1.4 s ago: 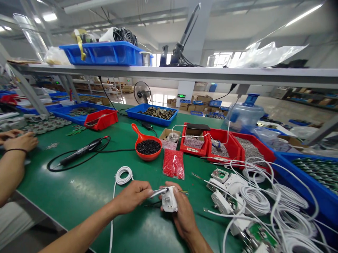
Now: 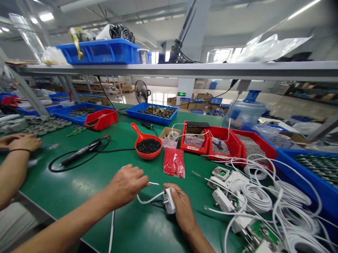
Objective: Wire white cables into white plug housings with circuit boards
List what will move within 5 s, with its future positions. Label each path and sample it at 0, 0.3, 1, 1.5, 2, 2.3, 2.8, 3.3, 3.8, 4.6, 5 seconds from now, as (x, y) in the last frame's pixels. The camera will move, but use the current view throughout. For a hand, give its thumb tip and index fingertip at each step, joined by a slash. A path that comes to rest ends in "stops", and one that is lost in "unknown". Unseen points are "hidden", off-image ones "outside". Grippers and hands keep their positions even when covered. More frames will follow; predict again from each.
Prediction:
white plug housing: (169, 201) (170, 199) (171, 199) (174, 195) (173, 196) (171, 197) (173, 202) (171, 201) (173, 199) outside outside
coiled white cable with plug attached: (134, 188) (134, 188) (134, 188) (134, 188) (134, 188) (134, 188) (134, 188) (134, 188) (134, 188) (82, 208) outside
small steel wrench: (152, 183) (158, 189) hidden hidden hidden hidden (161, 190) (146, 178) (135, 170) (124, 177) (119, 181)
left hand: (150, 183)/(144, 185) (156, 188)/(150, 197) (164, 192)/(160, 205) (165, 189)/(161, 203) (165, 189)/(160, 204) (165, 189)/(159, 202) (161, 188)/(155, 188) (163, 186)/(160, 188) (131, 171)/(129, 174) (87, 197)/(92, 194) outside
right hand: (172, 186)/(164, 185) (176, 186)/(166, 184) (180, 188)/(169, 181) (181, 188)/(172, 181) (182, 187)/(171, 183) (179, 187)/(168, 183) (176, 191)/(166, 187) (172, 190)/(163, 187) (175, 188)/(169, 181) outside/(111, 248) outside

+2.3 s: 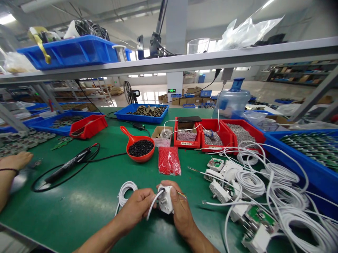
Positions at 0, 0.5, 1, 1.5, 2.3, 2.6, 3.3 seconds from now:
white plug housing: (165, 200) (167, 205) (165, 204) (167, 201) outside outside outside
coiled white cable with plug attached: (127, 193) (127, 193) (127, 193) (127, 193) (67, 229) outside outside
small steel wrench: hidden (156, 193) (140, 183) (128, 175) (118, 185) (113, 190) (113, 190)
left hand: (158, 192)/(154, 206) (154, 191)/(148, 192) (155, 189)/(153, 192) (123, 177)/(123, 181) (73, 215)/(80, 210) outside outside
right hand: (172, 188)/(162, 185) (169, 192)/(159, 190) (165, 192)/(156, 190) (168, 190)/(162, 183) outside outside outside

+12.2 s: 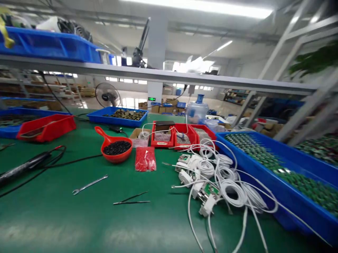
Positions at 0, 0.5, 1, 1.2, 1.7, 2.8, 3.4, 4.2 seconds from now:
coiled white cable: (232, 192) (233, 189) (249, 146) (207, 137) (93, 192) (52, 200) (51, 199) (50, 197)

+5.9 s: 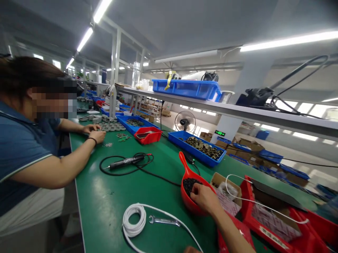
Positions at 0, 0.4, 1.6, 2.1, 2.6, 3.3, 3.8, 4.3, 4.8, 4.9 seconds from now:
right hand: (194, 191)/(194, 193) (222, 230)/(221, 226) outside outside outside outside outside outside outside outside

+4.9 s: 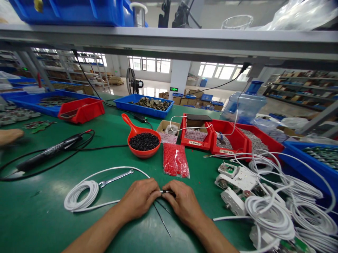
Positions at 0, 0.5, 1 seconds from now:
right hand: (164, 194)/(164, 192) (164, 193)/(166, 201) (163, 193)/(165, 199)

